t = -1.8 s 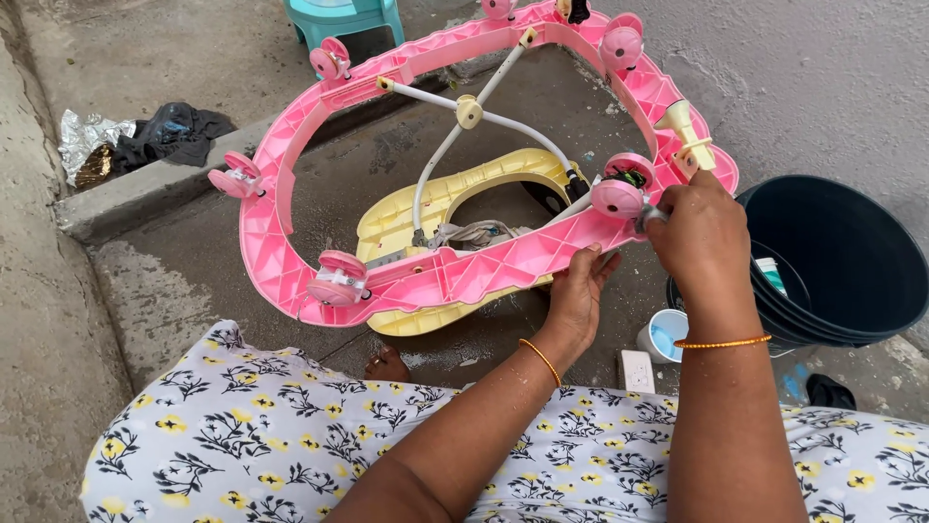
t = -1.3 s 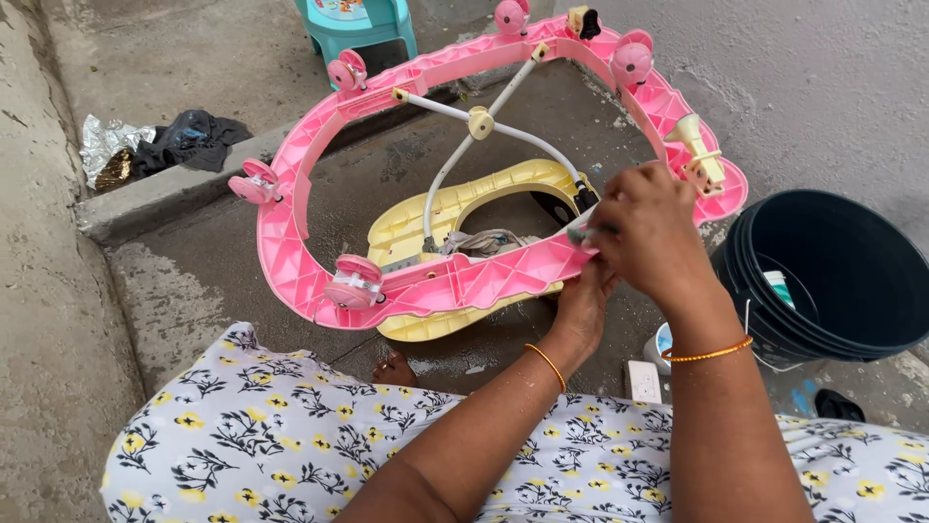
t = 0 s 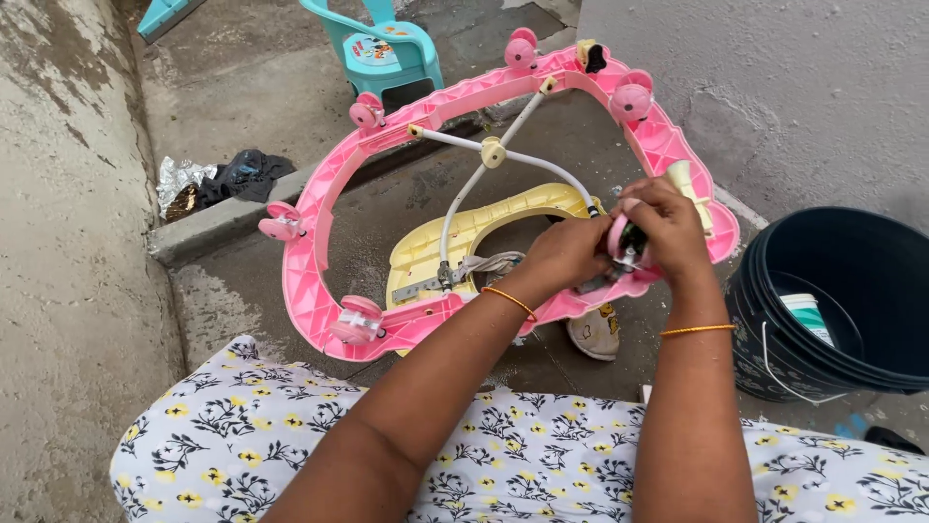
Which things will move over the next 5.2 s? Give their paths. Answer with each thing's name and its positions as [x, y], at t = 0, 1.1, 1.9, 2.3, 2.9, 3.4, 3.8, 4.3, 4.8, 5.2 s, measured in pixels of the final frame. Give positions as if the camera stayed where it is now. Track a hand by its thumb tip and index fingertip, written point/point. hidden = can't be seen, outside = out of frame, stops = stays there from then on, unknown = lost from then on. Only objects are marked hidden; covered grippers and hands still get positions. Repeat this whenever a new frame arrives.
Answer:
green scrub pad: hidden [585, 259] [579, 248] [558, 257] [552, 255] [545, 252] [584, 285] [576, 287] [540, 239] [527, 289]
left hand: [615, 272]/[619, 231] [585, 267]/[595, 239] [575, 259]/[574, 237] [563, 257]/[566, 231] [556, 260]/[551, 232] [551, 260]/[543, 234] [580, 292]/[566, 278] [571, 320]/[569, 288] [553, 250]/[531, 236] [513, 286]/[523, 278]
right hand: [631, 206]/[621, 209] [638, 181]/[625, 183] [641, 173]/[629, 176] [642, 172]/[630, 176] [641, 173]/[629, 178] [642, 173]/[631, 178] [646, 169]/[635, 174] [646, 172]/[631, 177] [653, 163]/[639, 162] [652, 164]/[639, 168]

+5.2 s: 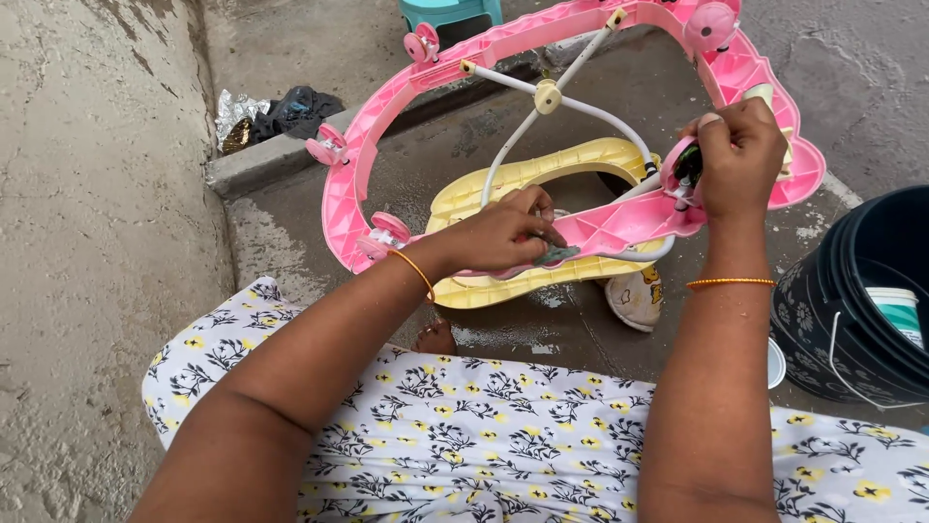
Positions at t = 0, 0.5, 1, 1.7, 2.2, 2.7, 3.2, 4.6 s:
pink and yellow baby walker: [546, 97] [541, 94] [543, 95] [538, 93] [546, 91] [536, 91] [532, 90] [531, 85]
green scrub pad: [555, 253] [559, 230] [566, 239] [565, 237] [546, 211] [525, 214] [533, 218] hidden
left hand: [541, 249]/[552, 241] [569, 246]/[560, 229] [567, 236]/[550, 223] [563, 252]/[547, 235] [535, 225]/[544, 206] [510, 228]/[517, 209] [525, 226]/[532, 203] [522, 231]/[524, 222]
right hand: [709, 120]/[694, 125] [706, 124]/[691, 130] [704, 126]/[688, 128] [709, 127]/[690, 134] [714, 127]/[693, 132] [721, 128]/[704, 144] [716, 129]/[693, 135] [710, 122]/[689, 138]

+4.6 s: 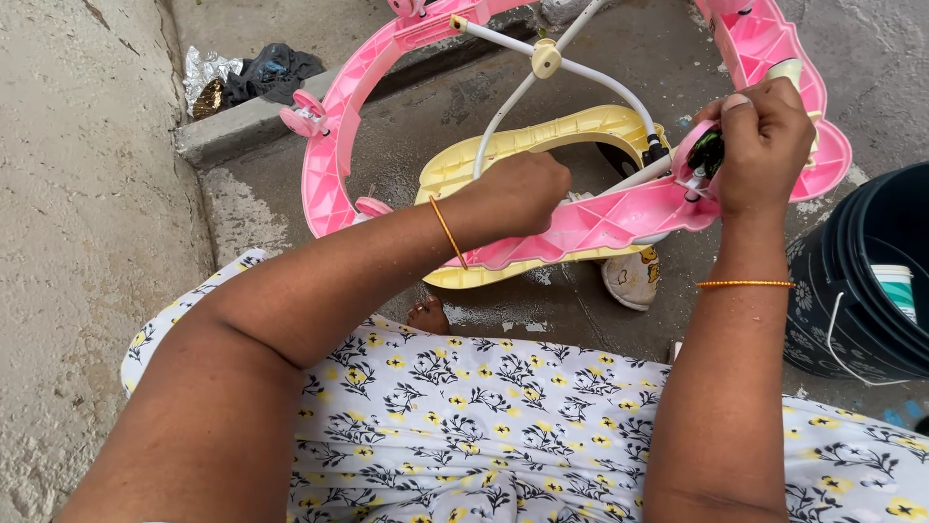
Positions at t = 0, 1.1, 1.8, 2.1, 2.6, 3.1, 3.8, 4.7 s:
green scrub pad: hidden [545, 193] [556, 237] [553, 242] [531, 241] [545, 242] [512, 198] [505, 247]
left hand: [530, 219]/[532, 209] [536, 201]/[557, 170] [550, 250]/[556, 238] [556, 276]/[543, 243] [538, 258]/[535, 244] [532, 253]/[543, 240] [511, 210]/[518, 187] [490, 223]/[489, 220]
right hand: [739, 105]/[714, 122] [757, 104]/[731, 118] [763, 95]/[738, 118] [759, 95]/[738, 119] [754, 98]/[730, 118] [759, 99]/[732, 119] [761, 102]/[735, 120] [761, 108]/[737, 130]

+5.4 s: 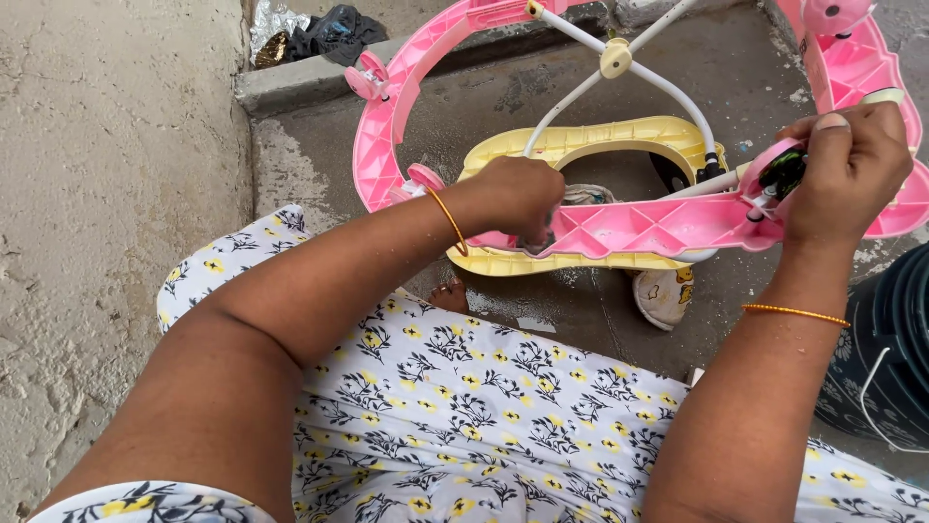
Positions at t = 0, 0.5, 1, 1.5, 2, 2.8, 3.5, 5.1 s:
green scrub pad: [539, 238] [524, 171] [533, 217] [538, 207] [531, 204] [549, 213] [565, 200] [526, 189]
left hand: [529, 250]/[530, 224] [524, 179]/[520, 155] [526, 222]/[527, 201] [537, 226]/[536, 198] [537, 222]/[520, 205] [530, 221]/[552, 206] [555, 209]/[554, 185] [522, 203]/[519, 184]
right hand: [830, 134]/[796, 139] [838, 140]/[804, 146] [854, 134]/[815, 155] [852, 133]/[817, 150] [850, 140]/[813, 157] [850, 136]/[811, 151] [856, 124]/[822, 139] unknown

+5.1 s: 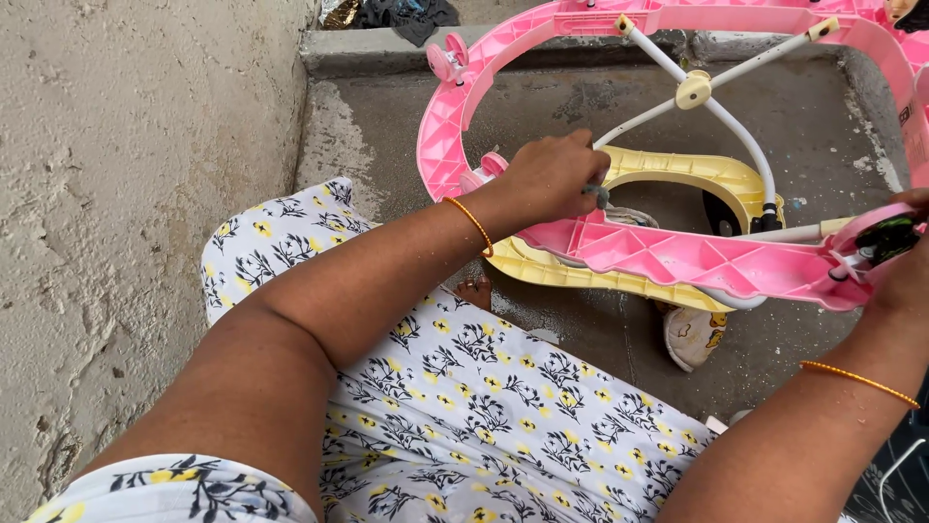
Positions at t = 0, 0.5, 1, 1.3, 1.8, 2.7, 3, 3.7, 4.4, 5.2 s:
pink and yellow baby walker: hidden [699, 83] [704, 83] [708, 84] [717, 84] [711, 84] [712, 78] [718, 73] [717, 75] [706, 78]
green scrub pad: [597, 193] [597, 202] [597, 211] [602, 188] [606, 199] [606, 203] [609, 198] [616, 186] [596, 152] [591, 227]
left hand: [590, 207]/[590, 188] [589, 213]/[591, 210] [599, 223]/[600, 205] [603, 204]/[607, 181] [607, 220]/[607, 195] [600, 221]/[596, 205] [603, 211]/[628, 196] [609, 191]/[627, 169] [598, 170]/[610, 139] [590, 236]/[593, 225]

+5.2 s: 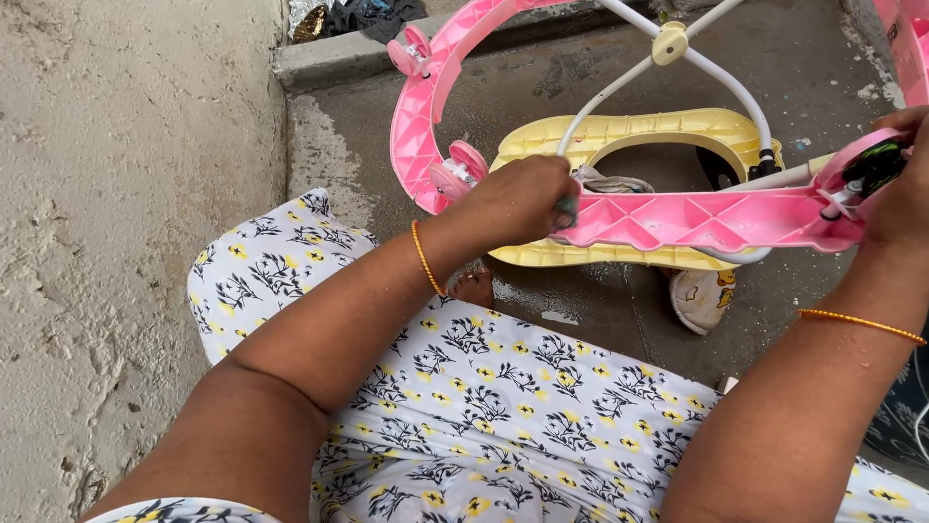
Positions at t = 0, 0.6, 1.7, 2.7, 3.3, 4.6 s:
green scrub pad: [565, 212] [554, 182] [558, 180] hidden [545, 143] [556, 157]
left hand: [564, 222]/[567, 210] [554, 192]/[548, 178] [553, 200]/[549, 184] [561, 187]/[559, 179] [556, 160]/[550, 142] [544, 168]/[545, 154]

